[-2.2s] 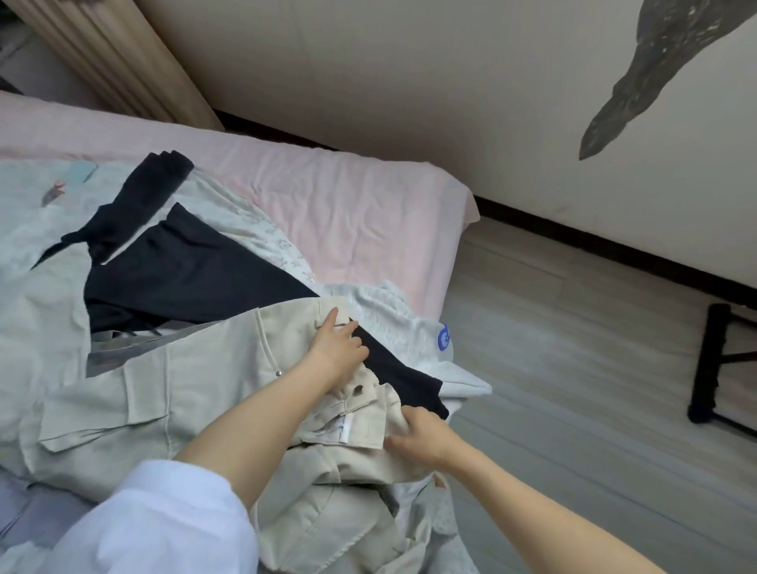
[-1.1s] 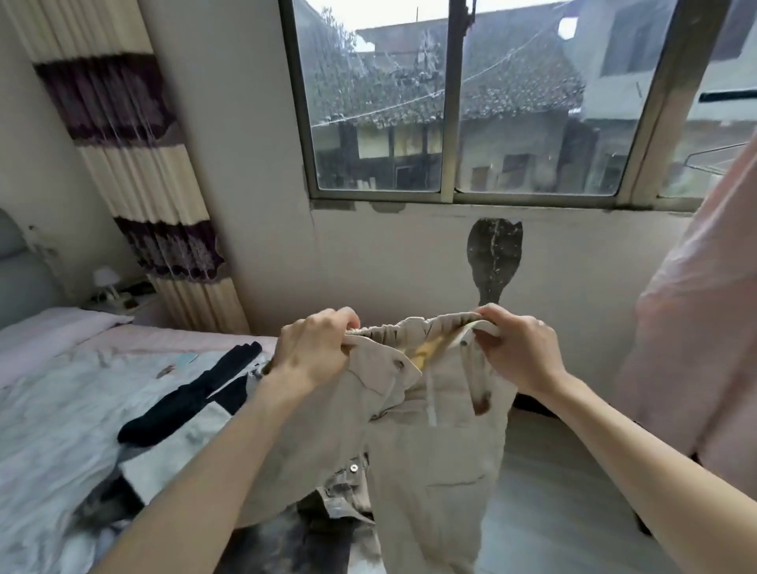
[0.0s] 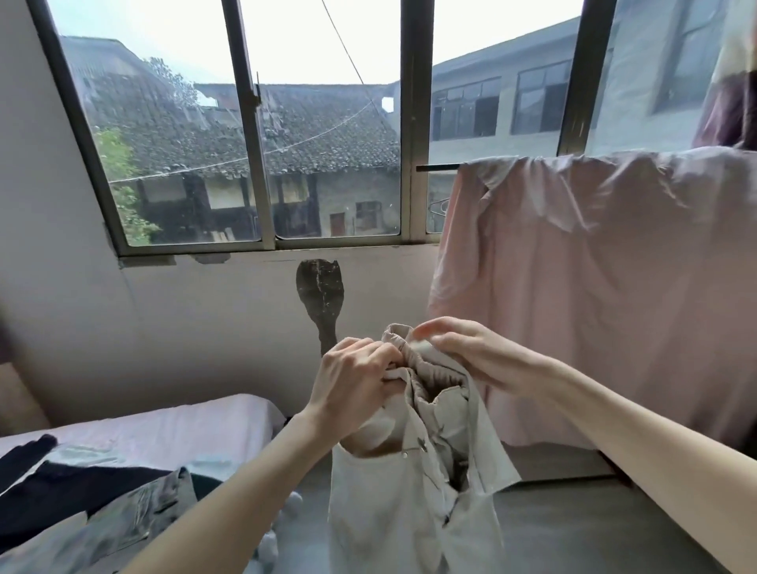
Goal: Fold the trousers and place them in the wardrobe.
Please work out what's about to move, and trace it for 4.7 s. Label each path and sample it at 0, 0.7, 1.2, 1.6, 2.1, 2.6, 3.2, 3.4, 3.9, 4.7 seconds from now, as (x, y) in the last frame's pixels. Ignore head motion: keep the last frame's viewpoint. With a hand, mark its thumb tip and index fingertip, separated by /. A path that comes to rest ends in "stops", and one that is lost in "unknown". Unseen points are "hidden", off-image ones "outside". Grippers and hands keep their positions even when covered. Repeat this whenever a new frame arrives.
beige cargo trousers: (402, 497) (422, 516) (417, 509) (402, 508) (421, 511) (439, 502) (426, 503) (428, 492) (243, 528) outside
left hand: (396, 366)/(390, 369) (467, 400)/(428, 330) (453, 355)/(399, 356) (412, 380)/(398, 329) (375, 396)/(365, 322) (431, 378)/(430, 355) (414, 366)/(397, 356) (414, 358)/(386, 349) (148, 398)/(151, 381) outside
right hand: (420, 344)/(408, 337) (443, 371)/(450, 362) (445, 396)/(460, 356) (460, 370)/(478, 381) (452, 364)/(466, 375) (502, 334)/(503, 308) (477, 326)/(471, 320) (446, 309)/(442, 297) (219, 326)/(200, 319) outside

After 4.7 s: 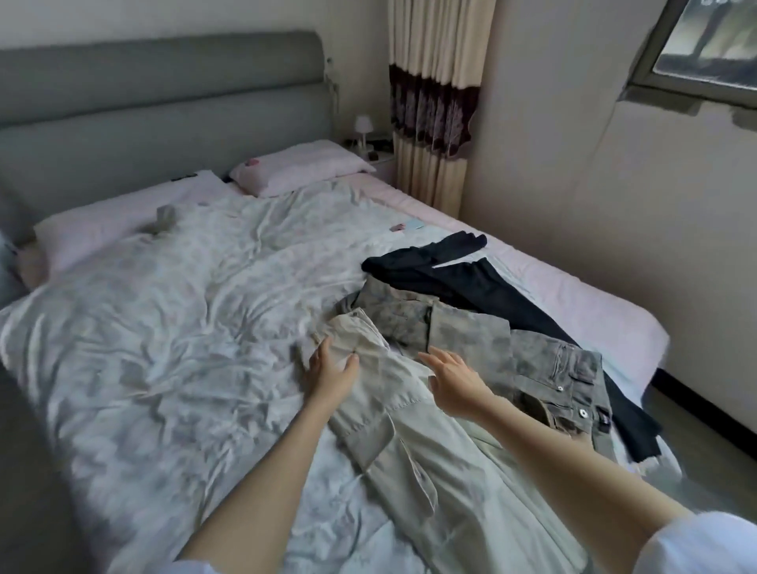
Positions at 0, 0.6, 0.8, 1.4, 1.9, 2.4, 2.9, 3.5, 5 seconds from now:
beige cargo trousers: (438, 462) (431, 445) (438, 450) (452, 457) (435, 466) (457, 458) (440, 467) (437, 471) (454, 463)
left hand: (355, 352)/(329, 336) (454, 476)/(454, 463) (495, 470)/(493, 456) (489, 535)/(512, 504) outside/(454, 554) (528, 541)/(503, 541) (462, 558)/(484, 544) (458, 530)/(462, 538) (509, 473)/(513, 463)
right hand: (434, 374)/(418, 347) (552, 546)/(542, 529) (557, 558)/(551, 540) outside outside outside outside outside (565, 540)/(554, 514)

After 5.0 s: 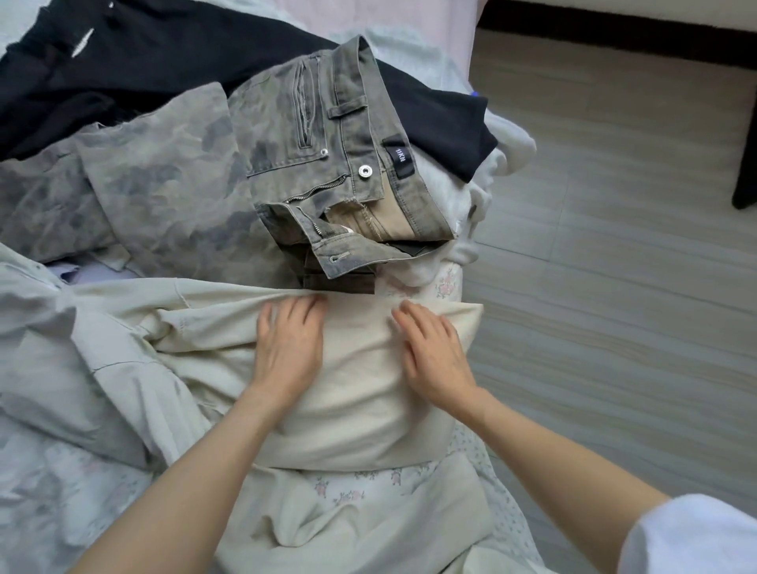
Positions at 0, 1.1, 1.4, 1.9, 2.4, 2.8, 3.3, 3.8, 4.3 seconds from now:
beige cargo trousers: (225, 385) (211, 400) (205, 415) (200, 420) (242, 425) (249, 408) (230, 377) (235, 363) (215, 369)
left hand: (314, 326)/(321, 303) (202, 411)/(129, 395) (233, 438)/(154, 428) (281, 413)/(282, 349) (298, 401)/(253, 395) (266, 344)/(237, 360) (300, 335)/(298, 308) (286, 293)/(286, 292) (272, 299)/(264, 274)
right hand: (411, 348)/(398, 318) (303, 551)/(311, 496) (370, 556)/(379, 563) (462, 443)/(492, 456) (497, 407)/(543, 422) (520, 391)/(541, 404) (513, 338)/(501, 315) (397, 308)/(397, 304) (417, 283)/(408, 286)

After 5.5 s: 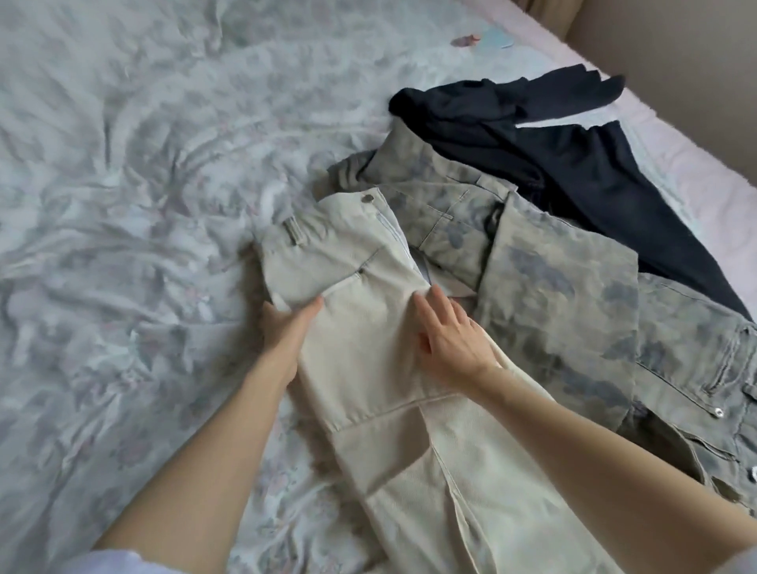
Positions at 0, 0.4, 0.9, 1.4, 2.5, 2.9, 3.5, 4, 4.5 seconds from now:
beige cargo trousers: (414, 414) (406, 388) (494, 473) (500, 568) (504, 530) (507, 524) (510, 529) (508, 515) (514, 553)
left hand: (327, 292)/(289, 302) (312, 265)/(307, 259) (411, 435)/(463, 433) (381, 562)/(418, 521) (368, 421)/(326, 418) (359, 436)/(331, 418) (415, 460)/(371, 466) (393, 435)/(352, 403) (382, 447)/(380, 459)
right hand: (418, 333)/(415, 292) (407, 276)/(411, 250) (602, 275)/(509, 305) (589, 519)/(583, 513) (466, 359)/(466, 356) (495, 346)/(503, 332) (508, 386)/(542, 407) (480, 352)/(493, 319) (487, 395)/(500, 381)

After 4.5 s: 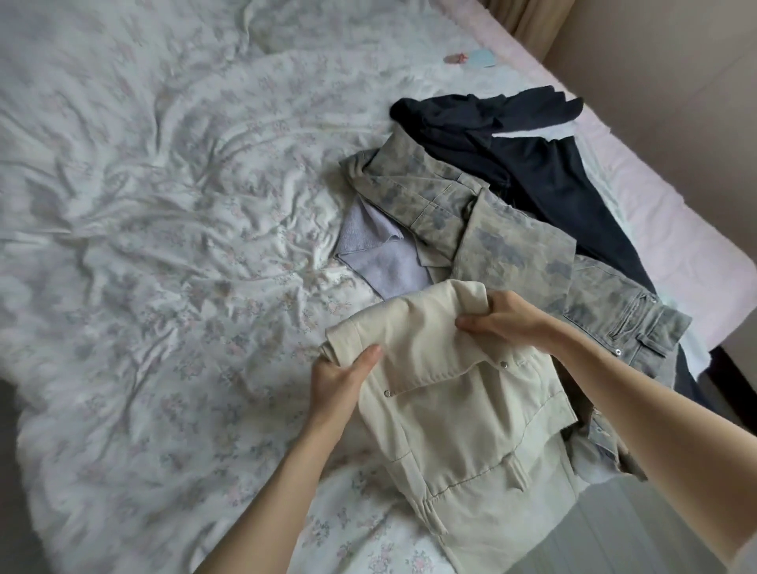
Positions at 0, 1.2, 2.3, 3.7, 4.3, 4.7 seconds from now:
beige cargo trousers: (461, 414) (413, 460) (425, 461) (426, 455) (300, 362) (379, 392)
left hand: (380, 349)/(379, 353) (394, 517)/(419, 492) (323, 431)/(328, 446) (383, 415)/(368, 403) (266, 327)/(219, 308) (396, 421)/(393, 384)
right hand: (452, 322)/(462, 318) (511, 387)/(466, 393) (498, 392)/(506, 414) (455, 427)/(455, 400) (373, 378)/(368, 358) (450, 390)/(435, 394)

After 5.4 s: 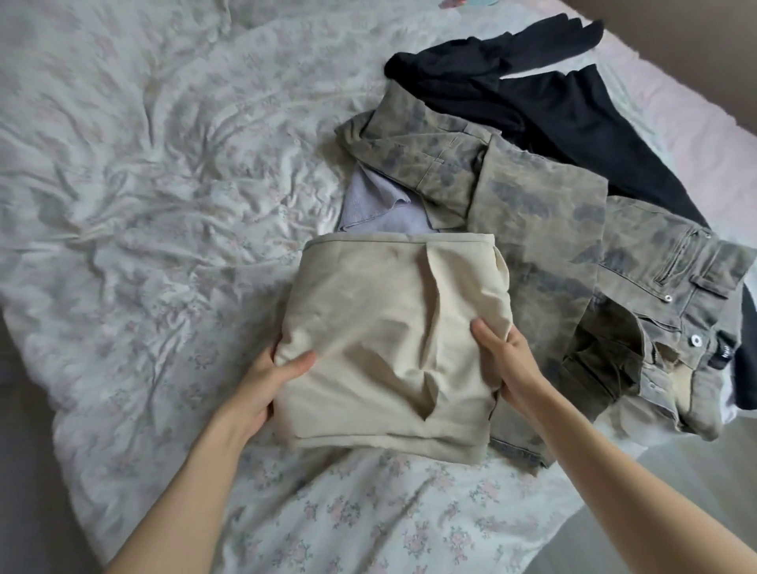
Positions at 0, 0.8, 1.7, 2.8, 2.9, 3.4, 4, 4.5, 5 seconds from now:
beige cargo trousers: (396, 343) (384, 351) (324, 328) hidden hidden hidden hidden hidden hidden
left hand: (317, 356)/(310, 333) (335, 409)/(323, 392) (250, 330)/(254, 326) unknown
right hand: (470, 321)/(468, 313) (434, 332)/(451, 305) (393, 270)/(400, 253) unknown

